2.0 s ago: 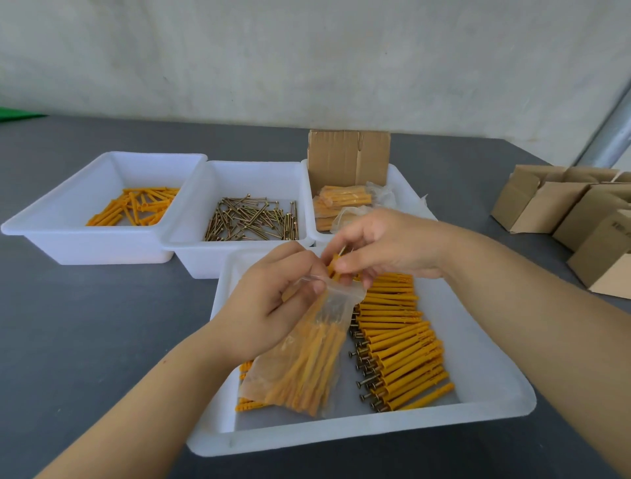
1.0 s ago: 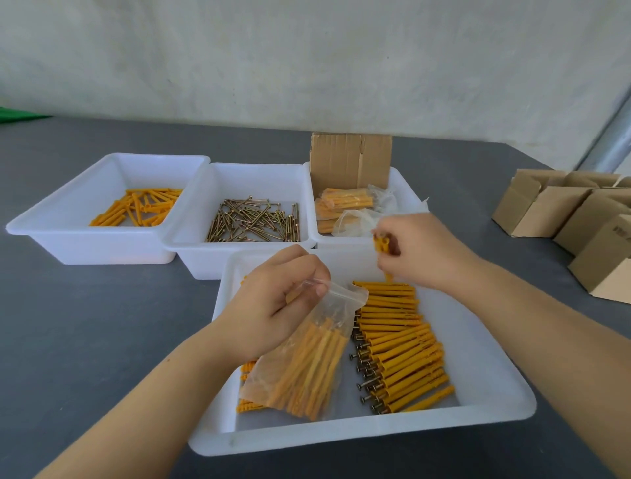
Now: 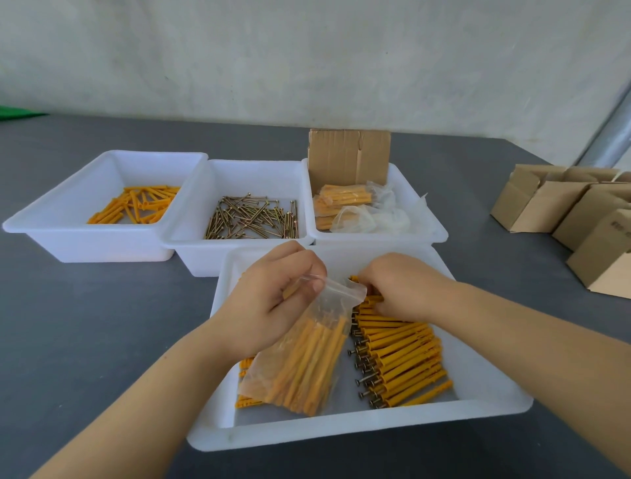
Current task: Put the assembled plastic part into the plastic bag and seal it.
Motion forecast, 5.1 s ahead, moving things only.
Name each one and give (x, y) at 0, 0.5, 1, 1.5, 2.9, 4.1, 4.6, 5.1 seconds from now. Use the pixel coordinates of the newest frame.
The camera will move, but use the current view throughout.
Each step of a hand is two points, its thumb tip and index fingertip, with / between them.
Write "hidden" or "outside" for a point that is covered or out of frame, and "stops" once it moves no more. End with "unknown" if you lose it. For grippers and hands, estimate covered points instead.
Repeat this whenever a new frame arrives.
yellow anchors with screws: (369, 290) (365, 238) hidden hidden hidden hidden hidden hidden
yellow anchors with screws: hidden hidden hidden (368, 288) (322, 299) hidden hidden hidden
yellow anchors with screws: hidden hidden hidden hidden hidden (397, 292) (342, 255) hidden
right hand: (377, 302)/(378, 300) (366, 217)/(357, 218) (360, 250)/(345, 258) (380, 285)/(377, 286) (346, 270)/(320, 276) (391, 301)/(394, 303) (338, 256)/(332, 246) (355, 293)/(312, 281)

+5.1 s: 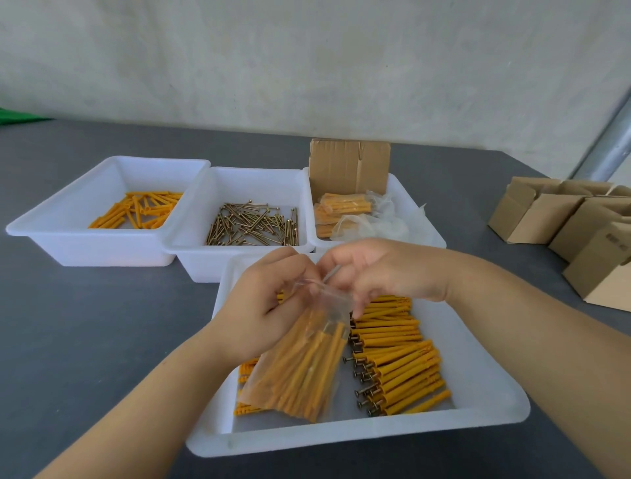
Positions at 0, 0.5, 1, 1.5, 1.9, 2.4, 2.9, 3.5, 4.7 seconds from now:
clear zip bag of yellow anchors: (300, 358) (303, 356) (318, 354) (318, 354) (317, 355) (320, 359) (320, 362) (322, 360) (333, 358)
left hand: (311, 283)/(315, 293) (318, 298)/(291, 304) (324, 309)/(318, 307) (320, 302)/(313, 298) (317, 313)/(310, 300) (346, 293)/(343, 298) (350, 294)/(350, 297) (343, 295)/(343, 296) (338, 303)/(334, 303)
right hand: (355, 300)/(312, 288) (354, 306)/(352, 303) (351, 309)/(346, 290) (357, 303)/(356, 300) (355, 300)/(354, 299) (356, 299)/(356, 296) (355, 297)/(356, 299) (351, 299)/(353, 299) (342, 302)/(349, 308)

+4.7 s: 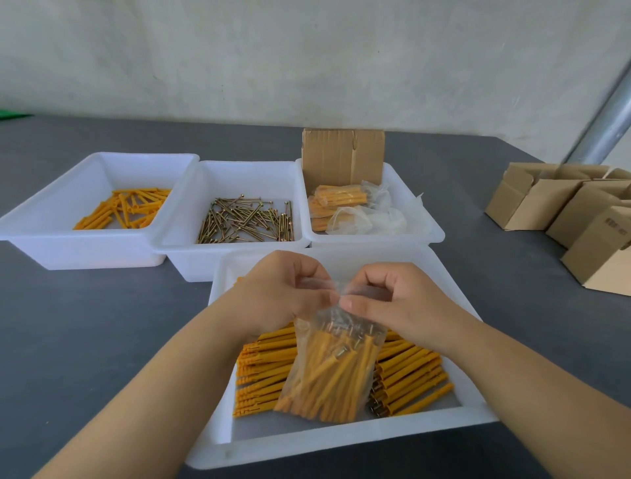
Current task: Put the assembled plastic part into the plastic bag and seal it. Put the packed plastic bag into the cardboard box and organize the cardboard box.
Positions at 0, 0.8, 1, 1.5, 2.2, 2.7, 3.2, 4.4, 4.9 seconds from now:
clear zip bag of yellow anchors: (333, 358) (338, 352) (338, 352) (334, 353) (324, 332) (342, 314) (355, 294) (353, 219) (353, 219)
left hand: (337, 300)/(332, 300) (326, 295)/(312, 288) (319, 293)/(304, 283) (345, 295)/(322, 296) (310, 282)/(284, 273) (331, 255)/(357, 272) (325, 236)/(362, 248) unknown
right hand: (341, 299)/(348, 305) (346, 292)/(352, 301) (346, 292)/(352, 302) (338, 290)/(343, 293) (376, 284)/(374, 297) (391, 240)/(363, 254) (335, 266)/(327, 262) unknown

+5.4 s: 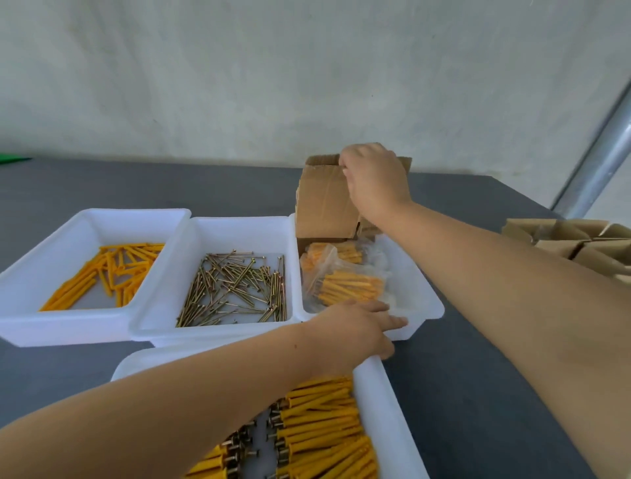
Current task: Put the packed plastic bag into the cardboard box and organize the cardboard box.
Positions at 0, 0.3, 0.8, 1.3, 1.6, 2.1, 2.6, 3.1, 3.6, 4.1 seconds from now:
small brown cardboard box: hidden (343, 185) (395, 336) (410, 450) (422, 458) (412, 467) (421, 462) (404, 376) (398, 377) (385, 378)
white tray of assembled anchors: hidden (170, 452) (123, 442) stops

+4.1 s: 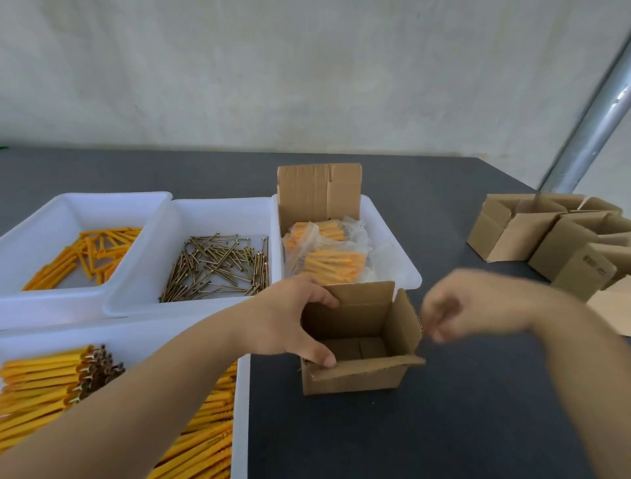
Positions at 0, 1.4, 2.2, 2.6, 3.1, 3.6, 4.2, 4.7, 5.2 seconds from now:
clear zip bag of yellow anchors: (330, 264) (356, 292) (356, 346) (356, 346) (356, 346) (356, 346) (356, 346) (356, 346) hidden
clear zip bag of yellow anchors: (318, 231) (318, 231) (315, 235) (310, 237) (323, 242) (318, 250) (332, 215) (348, 252) (358, 336)
small brown cardboard box: (358, 342) (357, 359) (359, 345) (349, 343) (357, 344) (356, 344) (355, 343) (358, 357) (359, 356)
left hand: (337, 355)/(344, 298) (333, 366)/(341, 297) stops
right hand: (432, 344)/(421, 337) (354, 314)/(358, 293) (345, 229)/(339, 235) (319, 243)/(311, 227) (327, 217)/(321, 210) (329, 254)/(321, 240) (319, 203)/(326, 202) (343, 251)/(329, 232) (351, 347)/(344, 329)

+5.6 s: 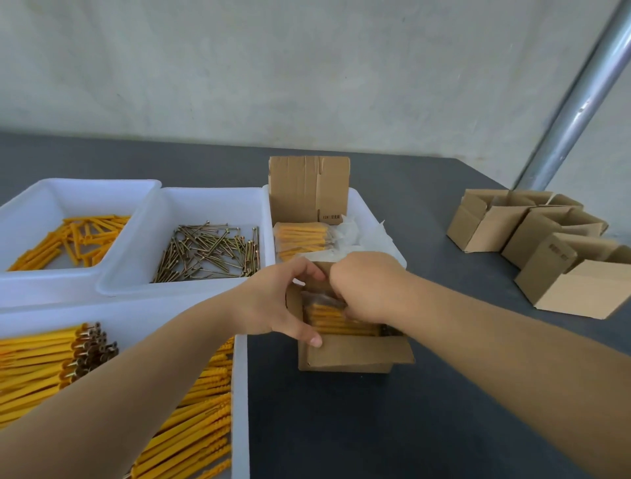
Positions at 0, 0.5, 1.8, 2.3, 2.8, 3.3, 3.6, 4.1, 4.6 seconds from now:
small brown cardboard box: (350, 328) (356, 314) (420, 231) stops
small brown cardboard box: (309, 190) (309, 190) (309, 190) (309, 190) (303, 188) (317, 149) (351, 173) (340, 323) (352, 299)
left hand: (322, 342)/(326, 282) (299, 247)/(316, 268) (310, 264)/(323, 263) (315, 256)/(324, 260) (313, 258)/(322, 259) (321, 254)/(322, 245) (268, 190)/(254, 177) (338, 293)/(335, 298) (365, 300)/(297, 298)
right hand: (338, 301)/(347, 304) (294, 365)/(313, 354) (406, 236)/(412, 247) (328, 184)/(319, 146) (312, 175)/(308, 159) (340, 130)/(337, 126) (359, 144)/(366, 146) (350, 291)/(335, 287) (390, 308)/(395, 307)

